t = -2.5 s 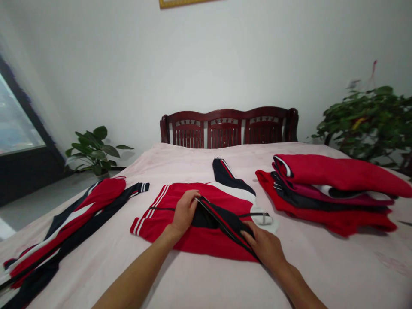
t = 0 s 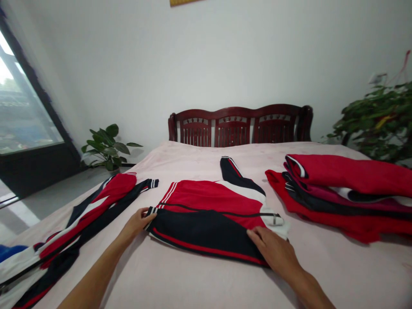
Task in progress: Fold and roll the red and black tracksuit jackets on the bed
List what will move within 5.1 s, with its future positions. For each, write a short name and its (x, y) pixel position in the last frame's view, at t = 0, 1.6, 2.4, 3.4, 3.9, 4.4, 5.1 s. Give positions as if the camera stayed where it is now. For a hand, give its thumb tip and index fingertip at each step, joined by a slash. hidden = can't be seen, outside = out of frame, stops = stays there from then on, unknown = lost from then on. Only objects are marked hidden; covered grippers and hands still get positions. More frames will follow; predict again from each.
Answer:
red, black and white tracksuit jacket: (212, 219) (208, 234) stops
right hand: (251, 231)/(252, 236) (278, 278)/(265, 268) (242, 213)/(244, 203) (245, 211)/(245, 203) stops

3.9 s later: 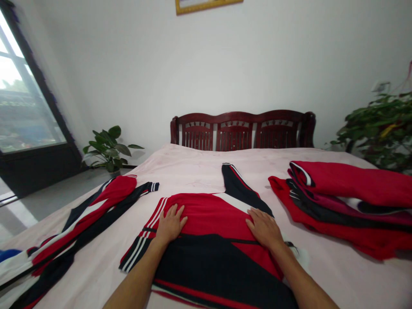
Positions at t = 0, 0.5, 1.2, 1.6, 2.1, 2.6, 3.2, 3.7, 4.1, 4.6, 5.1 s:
right hand: (248, 218)/(248, 211) (249, 219)/(248, 211) (248, 219)/(247, 211) (249, 219)/(248, 211) (248, 219)/(247, 211) (253, 201)/(250, 201) (245, 190)/(248, 191) unknown

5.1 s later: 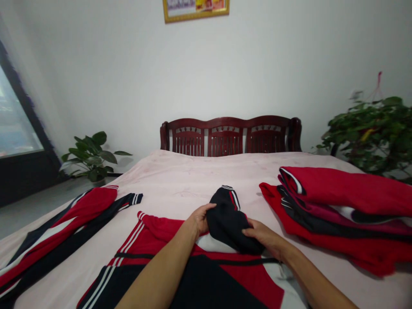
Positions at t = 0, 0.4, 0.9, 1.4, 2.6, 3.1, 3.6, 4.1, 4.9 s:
red, black and white tracksuit jacket: (201, 262) (199, 264) (196, 263) (198, 264) (193, 262) (192, 263) (193, 261) (192, 261) (199, 268)
left hand: (216, 205)/(221, 206) (201, 201)/(211, 206) (150, 206)/(155, 202) (149, 212)/(148, 210) (134, 217)/(141, 213) (134, 233)/(141, 224) (137, 216)/(133, 214) unknown
right hand: (241, 232)/(232, 222) (242, 239)/(231, 231) (243, 244)/(235, 241) (245, 240)/(243, 240) (243, 226)/(247, 234) (246, 221)/(245, 222) (234, 251)/(228, 249) (239, 251)/(224, 244) (256, 220)/(252, 216)

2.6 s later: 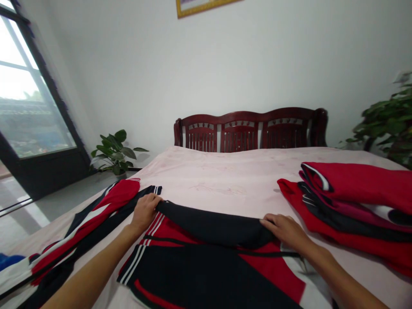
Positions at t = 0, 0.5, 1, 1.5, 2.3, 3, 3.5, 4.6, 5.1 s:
red, black and white tracksuit jacket: (211, 251) (210, 251) (211, 250) (211, 249) (217, 256) (216, 254) (214, 253) (216, 260) (216, 260)
left hand: (158, 207)/(163, 204) (158, 220)/(164, 213) (160, 206)/(156, 204) unknown
right hand: (261, 221)/(265, 228) (264, 216)/(263, 217) (253, 244)/(246, 242) (257, 244)/(242, 236) (275, 215)/(270, 212) (272, 214)/(268, 210) (251, 231)/(252, 219) (253, 233)/(260, 222) (254, 233)/(260, 222)

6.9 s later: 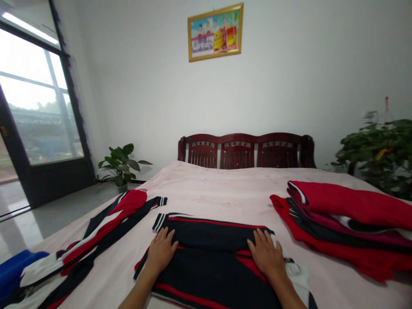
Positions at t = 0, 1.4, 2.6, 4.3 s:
left hand: (175, 241)/(173, 230) (160, 224)/(158, 234) (166, 237)/(165, 239) (163, 233)/(161, 234)
right hand: (250, 240)/(254, 231) (251, 241)/(254, 231) (222, 241)/(217, 232) unknown

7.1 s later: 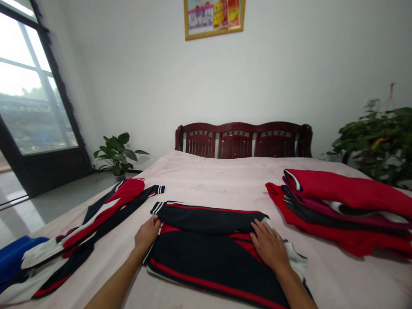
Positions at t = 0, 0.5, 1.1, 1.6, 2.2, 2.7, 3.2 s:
left hand: (158, 218)/(158, 223) (161, 216)/(159, 214) (233, 239)/(229, 229) (230, 230)/(229, 228) (243, 241)/(246, 237) (210, 228)/(213, 227) (233, 242)/(241, 235)
right hand: (253, 234)/(252, 223) (253, 233)/(252, 223) (238, 206)/(241, 209) (240, 206)/(241, 208) (250, 205)/(249, 209) (260, 210)/(256, 208) (254, 204)/(256, 202)

